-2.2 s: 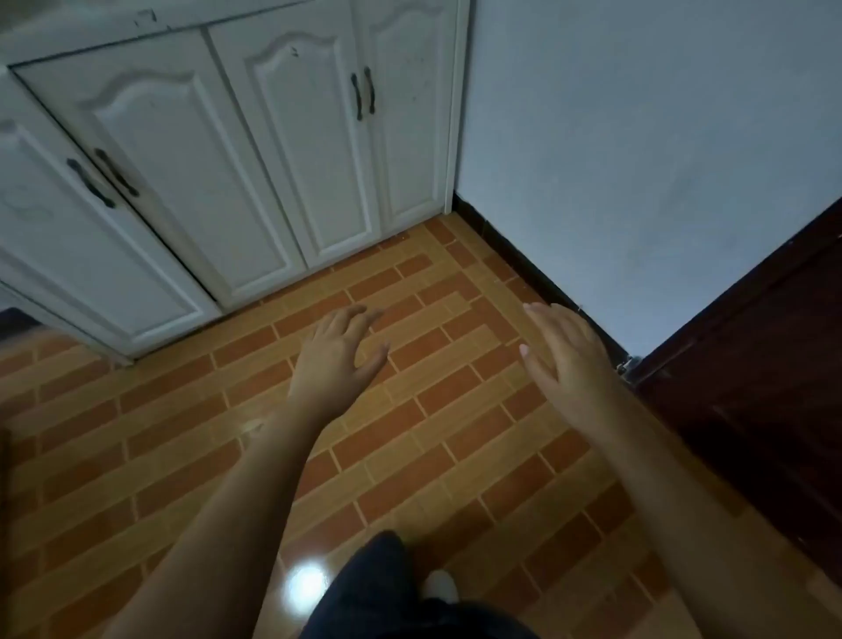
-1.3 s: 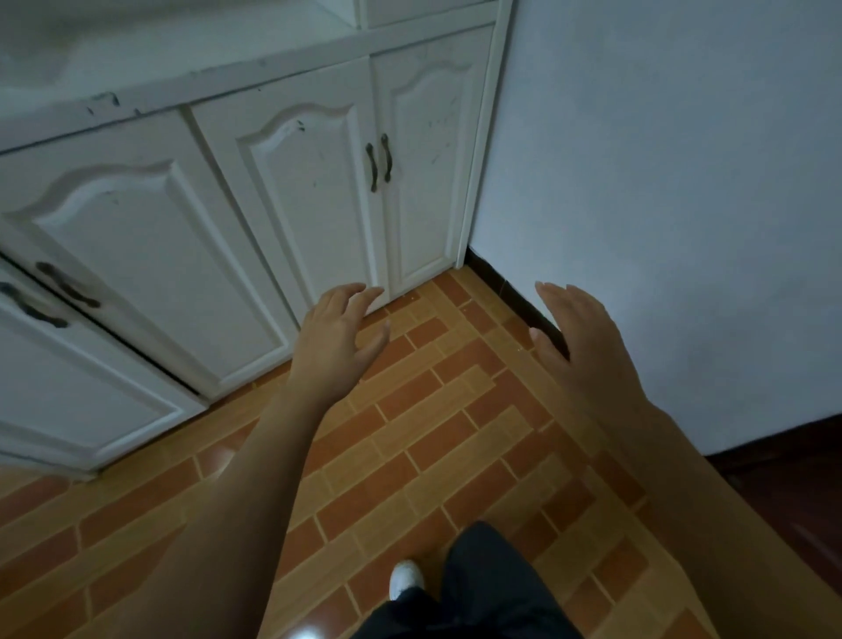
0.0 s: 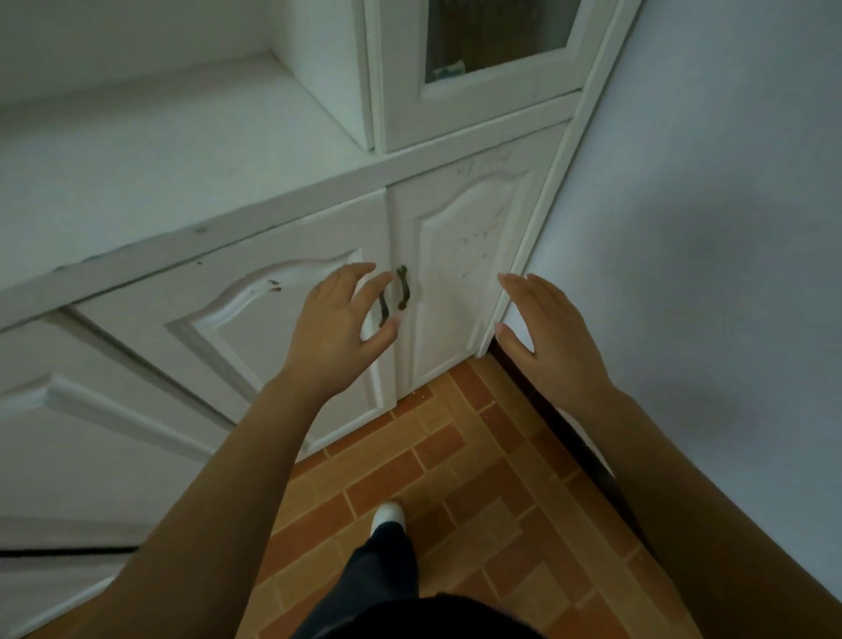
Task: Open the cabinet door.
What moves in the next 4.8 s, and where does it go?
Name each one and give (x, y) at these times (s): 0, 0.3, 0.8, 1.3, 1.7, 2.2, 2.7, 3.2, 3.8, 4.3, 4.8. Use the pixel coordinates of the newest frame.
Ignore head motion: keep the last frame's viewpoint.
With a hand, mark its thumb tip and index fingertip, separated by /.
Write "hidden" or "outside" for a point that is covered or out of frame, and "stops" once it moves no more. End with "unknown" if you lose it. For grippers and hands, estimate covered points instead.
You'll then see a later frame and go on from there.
white glass-paned cabinet door: (493, 55) (493, 55) (493, 55) (493, 55) (493, 55) (493, 55) outside outside outside outside outside
left hand: (398, 314)/(388, 278) (407, 265)/(399, 230) (402, 182)/(386, 134) outside outside outside outside outside outside outside outside
right hand: (495, 322)/(501, 277) (495, 277)/(504, 243) (490, 199)/(497, 155) outside outside outside outside outside outside outside outside

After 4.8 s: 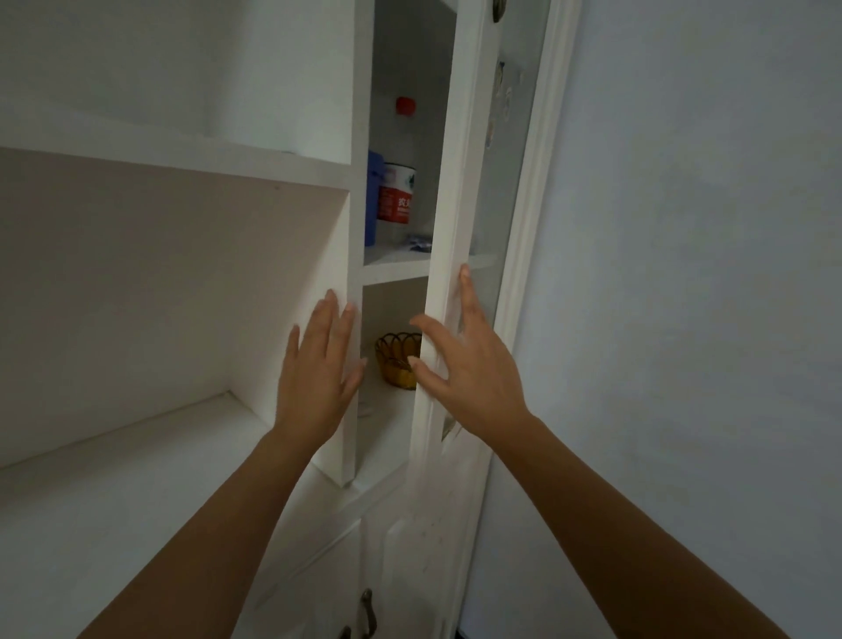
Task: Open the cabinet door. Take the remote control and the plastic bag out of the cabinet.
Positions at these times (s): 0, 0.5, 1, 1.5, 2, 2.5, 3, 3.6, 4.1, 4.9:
white glass-paned cabinet door: (480, 217) (511, 230) (552, 240) (578, 245) (597, 255) (618, 257) (621, 256) (626, 250) (629, 253) (562, 289)
left hand: (364, 359)/(346, 301) (355, 372)/(349, 311) (353, 368)/(344, 314) (478, 436)/(475, 373) (546, 468)/(559, 413) (613, 457)/(612, 410) (638, 446)/(638, 411) (613, 424)/(619, 388) (520, 411)/(509, 376) (443, 431)/(431, 408)
right hand: (408, 351)/(411, 321) (455, 364)/(456, 329) (511, 375)/(539, 292) (570, 386)/(604, 297) (616, 385)/(670, 302) (703, 376)/(761, 317) (752, 374)/(780, 310) (769, 370)/(759, 317) (647, 375)/(641, 331) (543, 396)/(535, 370)

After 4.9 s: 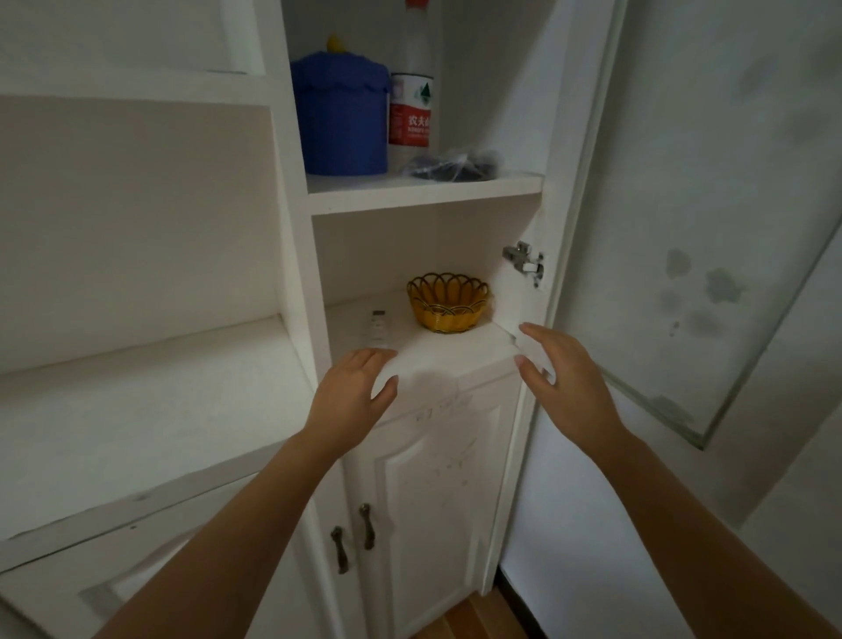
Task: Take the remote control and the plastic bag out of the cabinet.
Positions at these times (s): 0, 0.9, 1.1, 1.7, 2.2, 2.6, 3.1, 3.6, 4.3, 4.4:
white remote control: (378, 329) (378, 329) (378, 329) (382, 320) (380, 310) (393, 308) (394, 286) (415, 265) (397, 193) (396, 194)
left hand: (397, 375)/(395, 350) (383, 329)/(381, 312) (386, 332)/(377, 315) (385, 331)/(371, 312) (386, 325)/(372, 299) (402, 331)/(383, 301) (399, 315)/(383, 275) (419, 306)/(408, 259) (403, 235)/(382, 185) (403, 236)/(381, 186)
right hand: (516, 355)/(519, 323) (467, 289)/(465, 271) (464, 284)/(462, 268) (461, 308)/(456, 294) (459, 353)/(453, 335) (456, 361)/(448, 342) (460, 363)/(451, 344) (488, 216)/(490, 195) (455, 167)/(454, 168) (461, 164)/(455, 171)

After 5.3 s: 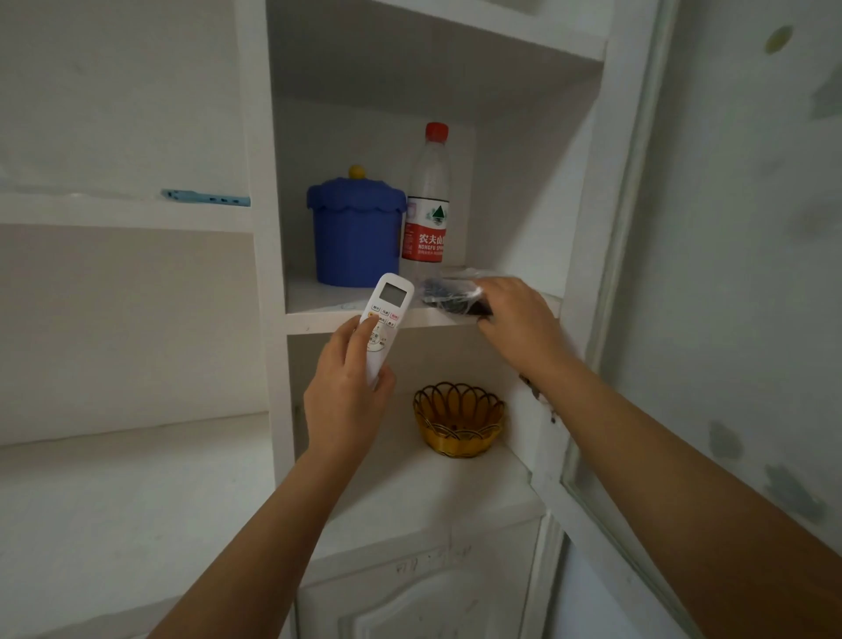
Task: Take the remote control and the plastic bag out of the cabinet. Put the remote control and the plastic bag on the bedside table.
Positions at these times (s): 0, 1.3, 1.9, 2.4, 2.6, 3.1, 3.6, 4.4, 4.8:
white remote control: (383, 325) (339, 446) outside hidden hidden hidden hidden hidden hidden
clear plastic bag with dark contents: (466, 295) (466, 386) outside hidden hidden hidden hidden hidden hidden
left hand: (390, 373)/(368, 319) (345, 509)/(320, 441) outside unknown
right hand: (482, 317)/(468, 281) (503, 440)/(493, 388) outside unknown

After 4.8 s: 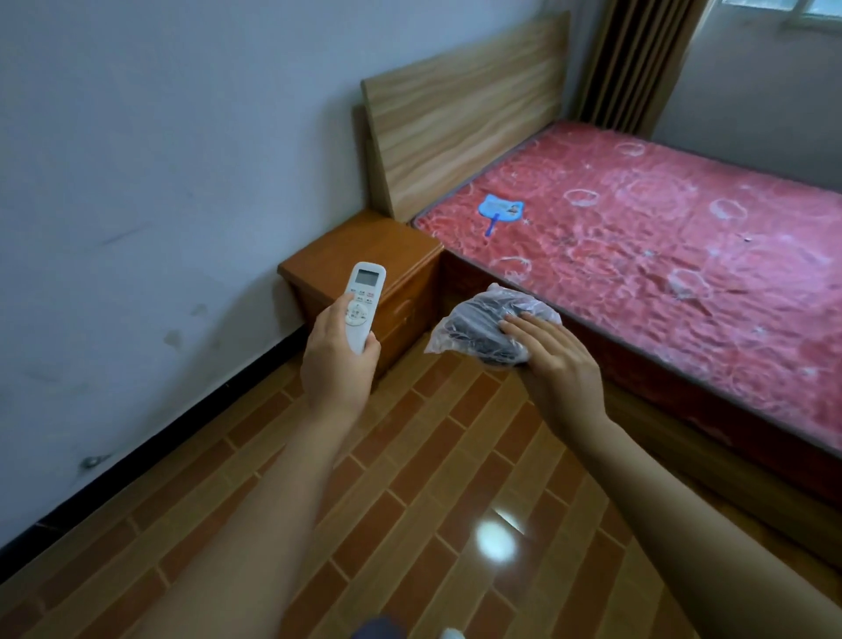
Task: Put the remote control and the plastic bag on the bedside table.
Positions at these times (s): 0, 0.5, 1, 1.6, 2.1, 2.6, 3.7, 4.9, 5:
white remote control: (360, 306) (324, 198) (316, 163) (332, 177) (345, 234) (344, 248) (340, 256) stops
clear plastic bag with dark contents: (492, 327) (419, 213) (388, 161) (380, 174) (376, 222) (371, 235) (366, 242) stops
left hand: (372, 332)/(349, 292) (333, 220)/(313, 194) (326, 183)/(308, 165) (340, 191)/(321, 181) (353, 242)/(337, 236) (353, 253)/(336, 251) (352, 262)/(333, 262) (349, 258)/(332, 263) (348, 256)/(331, 262)
right hand: (508, 353)/(508, 322) (434, 238)/(432, 208) (405, 176)/(396, 157) (395, 179)/(383, 170) (388, 226)/(377, 220) (380, 236)/(370, 237) (383, 255)/(369, 246) (373, 255)/(372, 237) (372, 254)/(372, 236)

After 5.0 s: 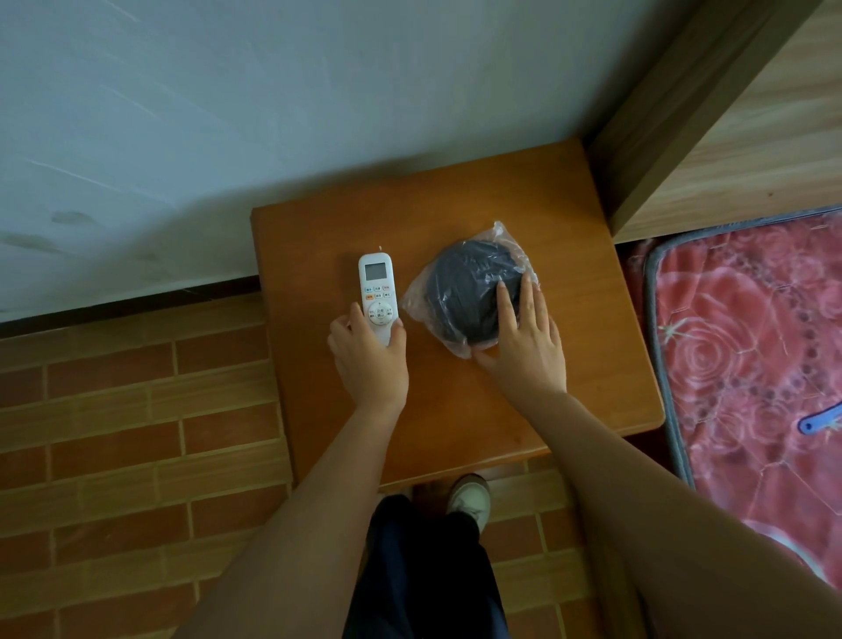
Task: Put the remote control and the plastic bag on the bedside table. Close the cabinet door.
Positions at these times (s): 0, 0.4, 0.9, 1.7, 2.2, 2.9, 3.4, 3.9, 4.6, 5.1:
white remote control: (379, 298) (374, 320) (374, 320) hidden hidden hidden hidden hidden hidden hidden
left hand: (397, 316)/(351, 300) (359, 265)/(320, 226) unknown
right hand: (464, 340)/(504, 280) (463, 295)/(480, 222) unknown

